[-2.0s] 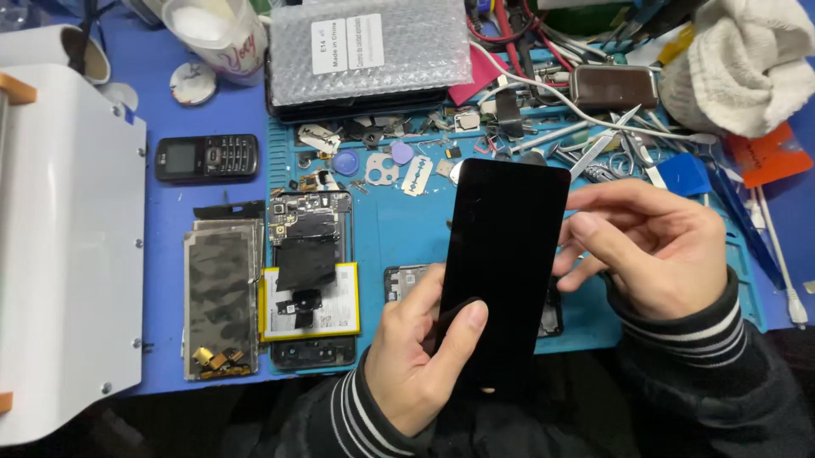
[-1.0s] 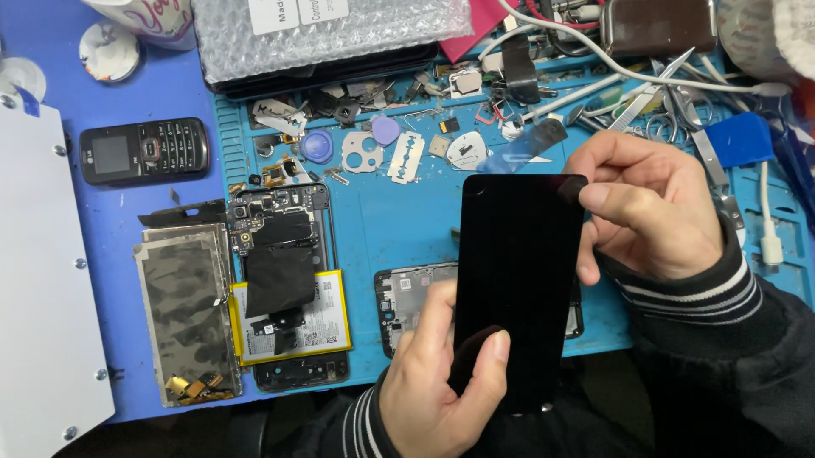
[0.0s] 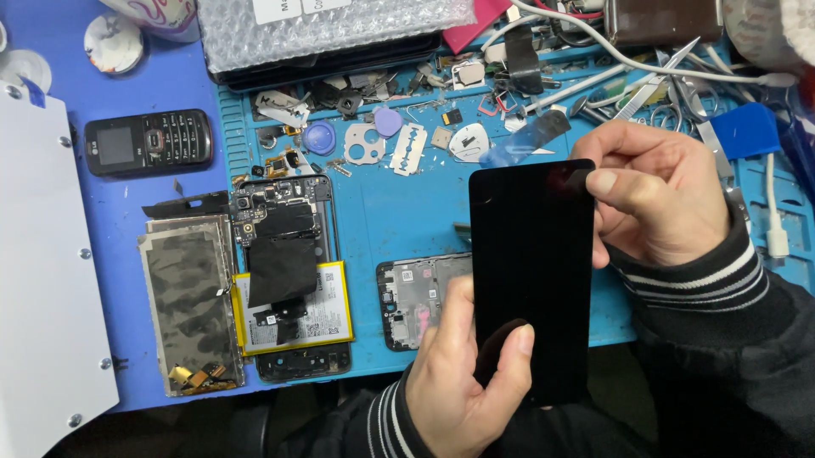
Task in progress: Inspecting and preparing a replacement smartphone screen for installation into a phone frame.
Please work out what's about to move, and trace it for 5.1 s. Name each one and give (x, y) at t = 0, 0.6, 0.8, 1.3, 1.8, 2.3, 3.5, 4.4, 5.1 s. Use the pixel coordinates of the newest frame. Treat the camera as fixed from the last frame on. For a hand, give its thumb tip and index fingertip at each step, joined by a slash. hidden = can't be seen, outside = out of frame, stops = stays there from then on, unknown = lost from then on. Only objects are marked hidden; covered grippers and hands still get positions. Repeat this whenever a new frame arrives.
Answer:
black replacement phone screen: (532, 284) (535, 285) (531, 284) (535, 283) (494, 417) (471, 440) (473, 448) (479, 454) (479, 452)
left hand: (521, 343)/(512, 277) (525, 341)/(514, 282) (521, 341)/(512, 279) (526, 339)/(509, 278) (454, 346)/(470, 294) (457, 342)/(462, 336) (464, 356)/(466, 352) (468, 360)/(468, 359) (459, 360)/(452, 358)
right hand: (597, 180)/(580, 170) (597, 187)/(578, 176) (597, 183)/(581, 173) (600, 181)/(588, 170) (547, 309)/(540, 291) (530, 327)/(516, 311) (535, 333)/(522, 322) (535, 331)/(526, 315) (519, 335)/(506, 322)

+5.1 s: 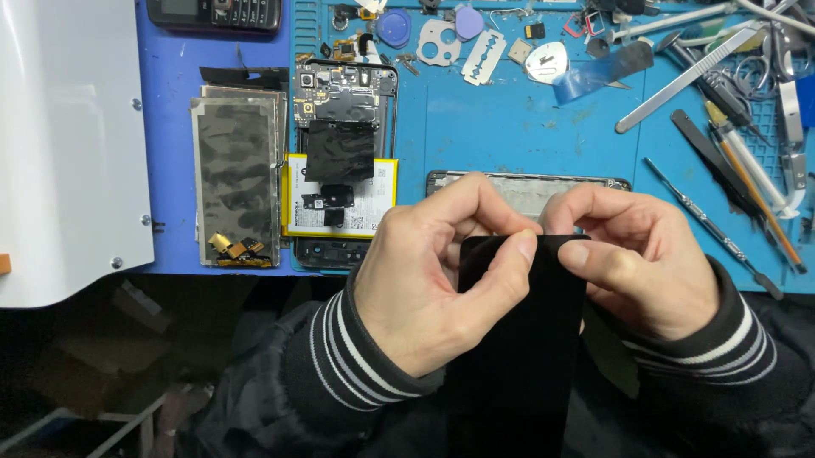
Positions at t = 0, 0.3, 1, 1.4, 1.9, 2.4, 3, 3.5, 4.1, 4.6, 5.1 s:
black replacement phone screen: (513, 354) (511, 352) (515, 349) (515, 350) (517, 350) (511, 350) (512, 348) (510, 349) (508, 331) (513, 342) (567, 255)
left hand: (525, 253)/(519, 249) (520, 255)/(518, 243) (514, 291)/(506, 265) (517, 297)/(505, 269) (518, 298)/(506, 271) (516, 300)/(500, 272) (516, 300)/(497, 273) (514, 298)/(496, 272) (495, 255)/(482, 235) (502, 267)/(489, 249) (523, 255)/(447, 96)
right hand: (569, 256)/(555, 243) (568, 254)/(560, 238) (570, 253)/(555, 239) (569, 247)/(556, 239) (569, 250)/(550, 243) (560, 248)/(546, 242) (564, 248)/(543, 244) (565, 245)/(549, 241) (578, 235)/(564, 230) (581, 233)/(564, 223) (657, 200)/(695, 190)

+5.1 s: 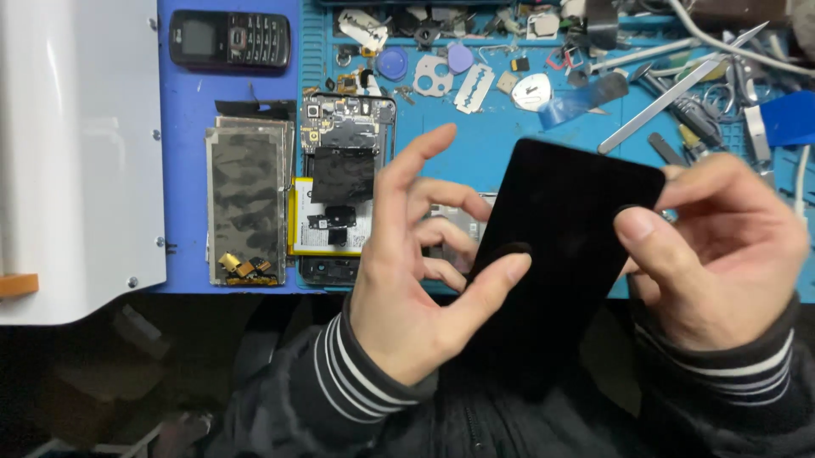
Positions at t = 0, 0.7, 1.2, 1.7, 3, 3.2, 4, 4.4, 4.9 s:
black replacement phone screen: (553, 270) (540, 291) (558, 298) (561, 303) (561, 307) (564, 307) (563, 315) (565, 297) (627, 147)
left hand: (512, 270)/(438, 130) (546, 307)/(626, 212) (567, 323)/(624, 269) (574, 337)/(621, 322) (573, 335)/(615, 316) (570, 335)/(588, 334) (527, 326)/(534, 204) (487, 248)/(506, 244) (427, 212)/(468, 230)
right hand: (633, 218)/(667, 208) outside/(735, 89) (603, 202)/(590, 184) (600, 210)/(588, 190) (597, 204)/(585, 192) (594, 208)/(583, 195) (668, 227)/(648, 206) (690, 202)/(666, 187) (780, 110)/(754, 132)

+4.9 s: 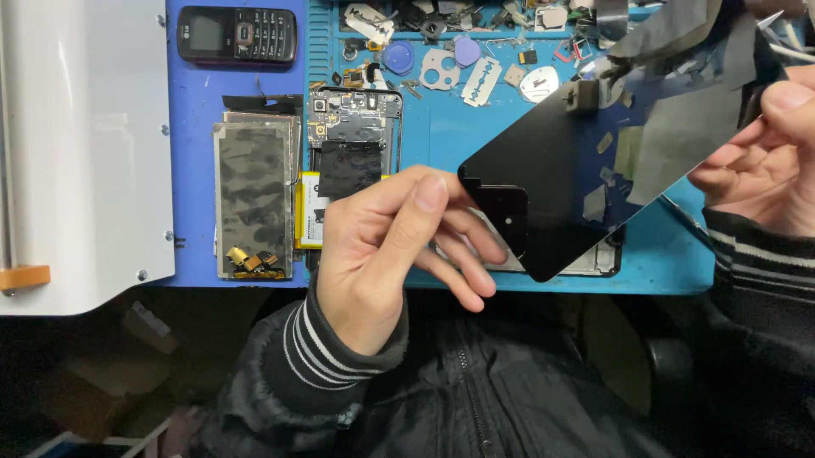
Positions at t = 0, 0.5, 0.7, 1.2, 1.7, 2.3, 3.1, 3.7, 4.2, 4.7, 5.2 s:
black replacement phone screen: (630, 134) (627, 129) (585, 198) (546, 355) (582, 357) (588, 358) (589, 360) (582, 362) stops
left hand: (432, 188)/(472, 208) (486, 227)/(473, 239) (438, 199)/(443, 226) (492, 263)/(464, 305) (594, 252)/(585, 255) (600, 263)/(590, 260) (599, 267)/(584, 263) stops
right hand: (784, 93)/(758, 116) (768, 181)/(728, 194) (787, 166)/(745, 161) (587, 260)/(586, 244) (646, 267)/(632, 258) (636, 265)/(625, 253) (639, 269)/(622, 264) (633, 264)/(616, 261) (639, 276)/(622, 268) (634, 268)/(617, 261) (636, 271)/(615, 258)

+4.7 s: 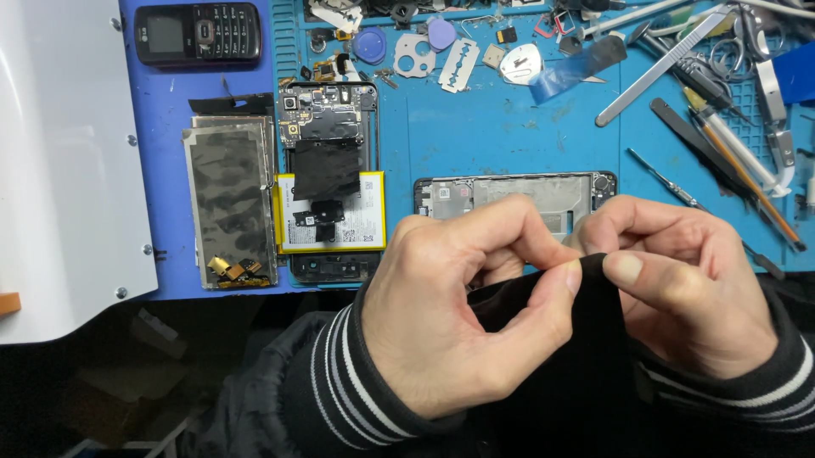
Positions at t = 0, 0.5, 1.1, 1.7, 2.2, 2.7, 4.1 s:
black replacement phone screen: (558, 384) (559, 384) (584, 356) (530, 350) (544, 367) (541, 362) (541, 358)
left hand: (562, 289)/(544, 291) (563, 287)/(544, 287) (508, 214)/(535, 162) (506, 285)/(498, 313) (520, 314)/(502, 332) (520, 310)/(495, 331) (518, 305)/(490, 326)
right hand: (617, 268)/(600, 261) (619, 271)/(597, 259) (627, 259)/(614, 242) (611, 291)/(588, 275) (556, 248)/(543, 246) (554, 244)/(534, 240) (558, 235)/(539, 232)

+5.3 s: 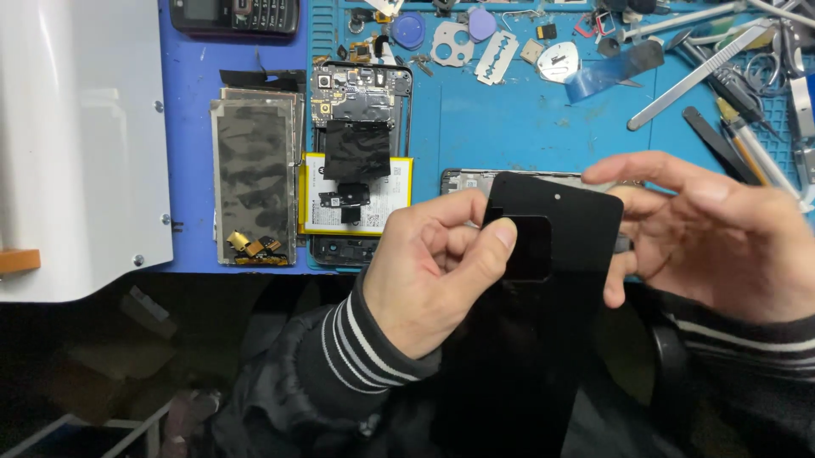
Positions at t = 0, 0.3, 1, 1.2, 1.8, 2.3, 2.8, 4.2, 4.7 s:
black replacement phone screen: (528, 324) (533, 310) (546, 358) (548, 362) (547, 362) (544, 360) (545, 363) (545, 368) (514, 277)
left hand: (508, 238)/(497, 256) (515, 234)/(507, 249) (543, 284)/(524, 294) (542, 293)/(521, 306) (541, 297)/(525, 306) (541, 294)/(522, 305) (542, 300)/(525, 308) (541, 305)/(527, 311) (484, 183)/(498, 174)
right hand: (690, 188)/(586, 175) (580, 258)/(563, 212) (586, 266)/(565, 252) (581, 262)/(554, 252) (581, 250)/(567, 249) (579, 254)/(566, 250) (579, 258)/(564, 251) (597, 264)/(580, 255) (607, 258)/(562, 246)

